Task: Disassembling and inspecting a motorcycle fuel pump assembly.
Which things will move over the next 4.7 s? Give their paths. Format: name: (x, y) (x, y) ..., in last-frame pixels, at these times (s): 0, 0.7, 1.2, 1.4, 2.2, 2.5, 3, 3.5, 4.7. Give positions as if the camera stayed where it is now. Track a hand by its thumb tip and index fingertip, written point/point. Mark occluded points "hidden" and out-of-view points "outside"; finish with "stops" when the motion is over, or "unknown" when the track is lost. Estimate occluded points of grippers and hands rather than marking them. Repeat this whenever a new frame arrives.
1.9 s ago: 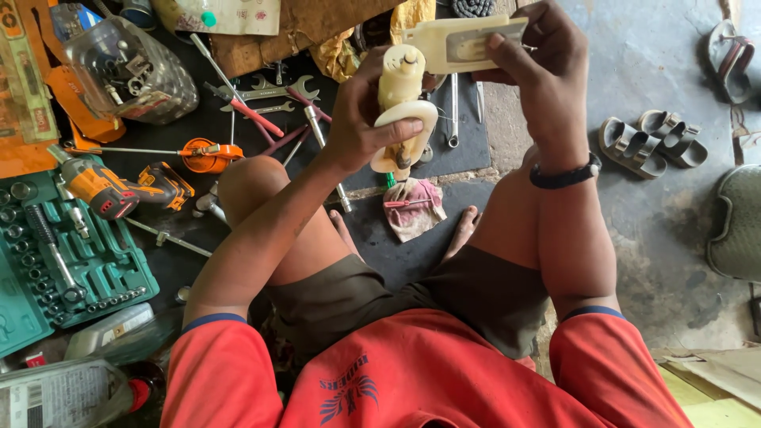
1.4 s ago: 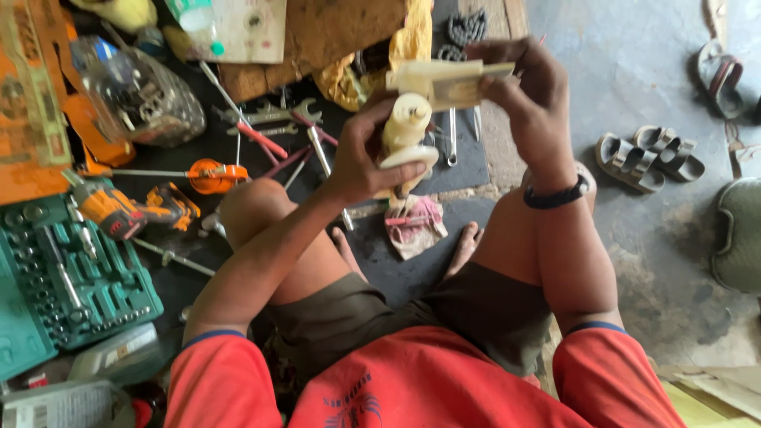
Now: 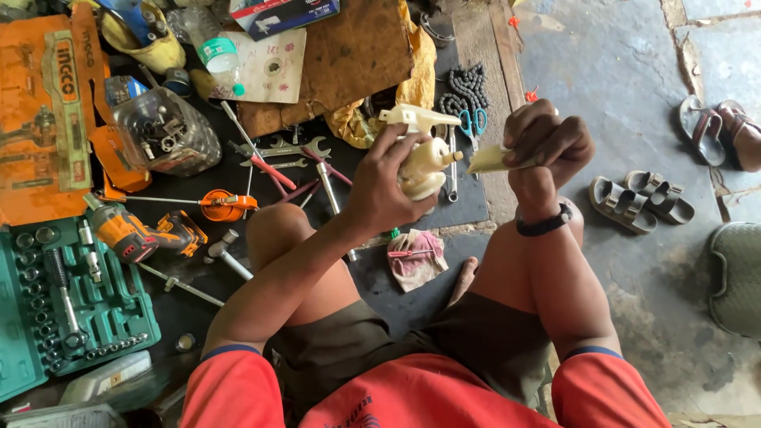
cream cylindrical fuel pump body with flange: (423, 166) (411, 157) (399, 158) (398, 158) (399, 162) (397, 158) (394, 157) (388, 158) (386, 135)
flat rectangular fuel strainer: (493, 159) (477, 159) (472, 156) (472, 155) (471, 159) (469, 156) (468, 154) (465, 162) hidden
cream plastic strainer cover: (419, 118) (399, 105) (400, 103) (401, 101) (406, 109) (404, 106) (407, 102) (408, 102) (380, 95)
left hand: (432, 190)/(425, 137) (423, 177)/(413, 125) (414, 166)/(410, 121) (406, 169)/(413, 121) (409, 166)/(417, 126) (405, 168)/(414, 123) (410, 168)/(418, 124) (407, 170)/(413, 126) (409, 151)/(386, 108)
right hand: (537, 181)/(543, 158) (454, 193)/(476, 146) (458, 171)/(471, 142) (456, 169)/(466, 145) (452, 171)/(466, 154) (449, 168)/(458, 149) (445, 168)/(456, 150) (432, 169)/(448, 152) (389, 162)/(373, 151)

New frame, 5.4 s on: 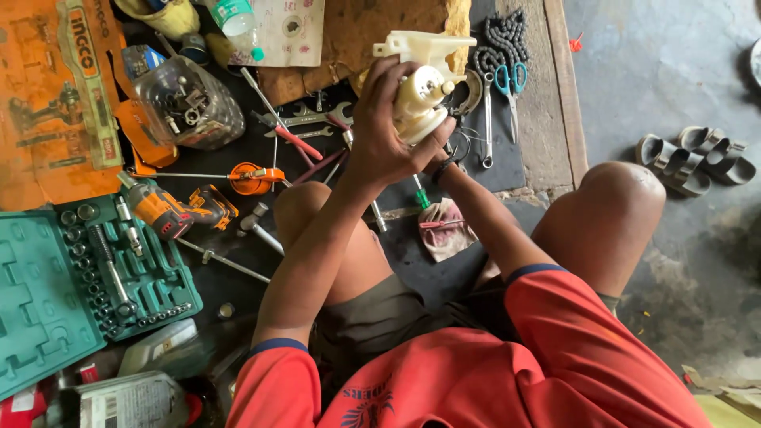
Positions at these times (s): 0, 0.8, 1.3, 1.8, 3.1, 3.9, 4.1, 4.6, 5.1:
cream cylindrical fuel pump body with flange: (419, 103) (407, 121) (406, 121) (405, 122) (397, 127) (395, 129) (402, 124) (419, 113) (431, 120)
flat rectangular fuel strainer: hidden (495, 97) (493, 125) (488, 129) (479, 134) (475, 132) (481, 126) (457, 70) (478, 90)
cream plastic strainer cover: (423, 49) (400, 54) (407, 52) (411, 54) (417, 67) (429, 70) (422, 61) (454, 73) (504, 70)
left hand: (447, 121)/(416, 67) (428, 121)/(405, 87) (427, 126)/(410, 86) (428, 130)/(417, 88) (427, 139)/(426, 90) (429, 143)/(433, 96) (433, 134)/(427, 93) (452, 134)/(435, 85) (459, 151)/(452, 95)
right hand: (394, 136)/(389, 113) (490, 103)/(508, 92) (489, 134)/(517, 114) (483, 137)/(506, 112) (464, 138)/(462, 116) (462, 142)/(457, 120) (516, 137)/(518, 54) (509, 111)/(518, 53) (519, 82)/(517, 54)

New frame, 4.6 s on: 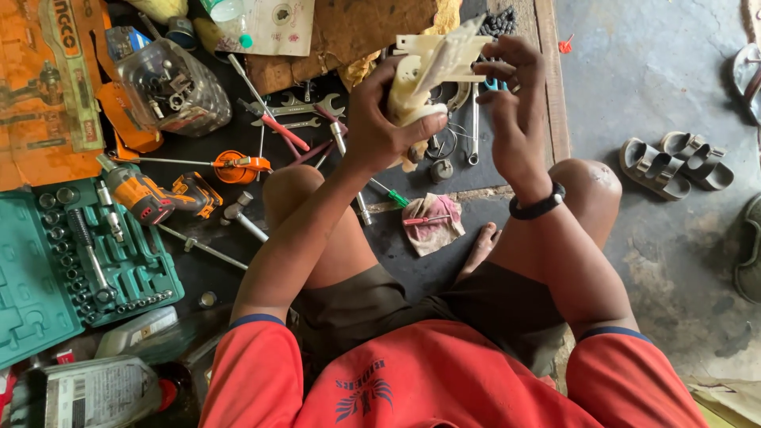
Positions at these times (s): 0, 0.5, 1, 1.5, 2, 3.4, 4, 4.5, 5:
cream cylindrical fuel pump body with flange: (410, 97) (422, 105) (411, 105) (397, 96) (389, 98) (383, 98) (379, 105) (374, 107) (377, 111)
flat rectangular fuel strainer: (449, 55) (469, 75) (463, 77) (448, 71) (454, 87) (457, 95) (448, 91) (447, 94) (449, 98)
cream plastic strainer cover: (446, 57) (496, 57) (561, 40) (531, 66) (523, 85) (525, 84) (506, 81) (500, 84) (501, 89)
left hand: (444, 119)/(427, 70) (450, 136)/(443, 80) (435, 129)/(421, 88) (421, 117)/(400, 72) (410, 114)/(400, 69) (406, 105)/(406, 60) (403, 116)/(409, 51) (403, 117)/(412, 54) (404, 120)/(416, 57)
right hand: (500, 96)/(510, 40) (510, 69)/(509, 41) (611, 24)/(567, 13) (560, 53)/(561, 40) (518, 82)/(532, 59) (554, 60)/(568, 50) (500, 99)/(521, 49) (483, 104)/(510, 65) (480, 115)/(499, 71)

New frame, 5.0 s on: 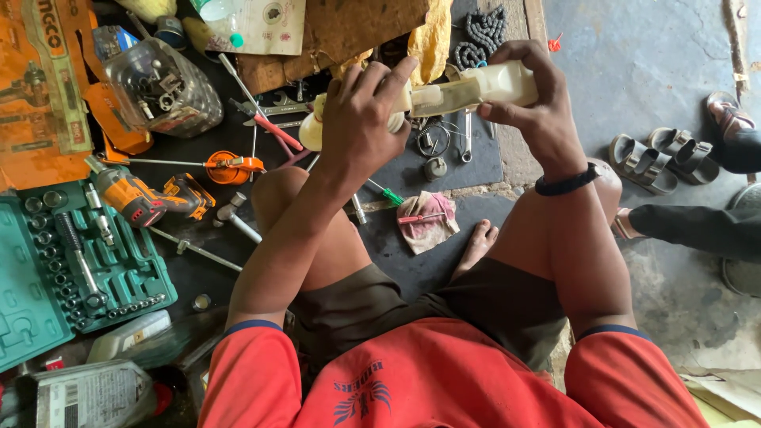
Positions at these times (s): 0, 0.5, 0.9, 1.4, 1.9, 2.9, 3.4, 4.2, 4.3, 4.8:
cream cylindrical fuel pump body with flange: (375, 109) (376, 113) (375, 113) (378, 117) (390, 173) (384, 169) (386, 164) (391, 159) (392, 164) (388, 176)
flat rectangular fuel strainer: (447, 96) (450, 100) (450, 101) (449, 98) (444, 115) (435, 115) (436, 116) (435, 123) (434, 130) (425, 138)
cream plastic strainer cover: (499, 87) (506, 90) (509, 88) (510, 88) (501, 92) (498, 99) (494, 97) (494, 106) (488, 113) (472, 119)
left hand: (401, 118)/(413, 55) (401, 121)/(414, 62) (403, 121)/(416, 64) (405, 123)/(416, 68) (459, 148)/(442, 103) (447, 128)/(433, 102) (447, 131)/(437, 97) (455, 155)/(432, 103) (456, 168)/(425, 83) (435, 177)/(406, 49)
right hand: (478, 113)/(498, 68) (481, 119)/(499, 78) (482, 117)/(510, 79) (478, 108)/(511, 73) (475, 114)/(500, 83) (486, 128)/(510, 85) (479, 124)/(507, 83) (484, 138)/(500, 97) (480, 140)/(494, 97) (461, 150)/(471, 93)

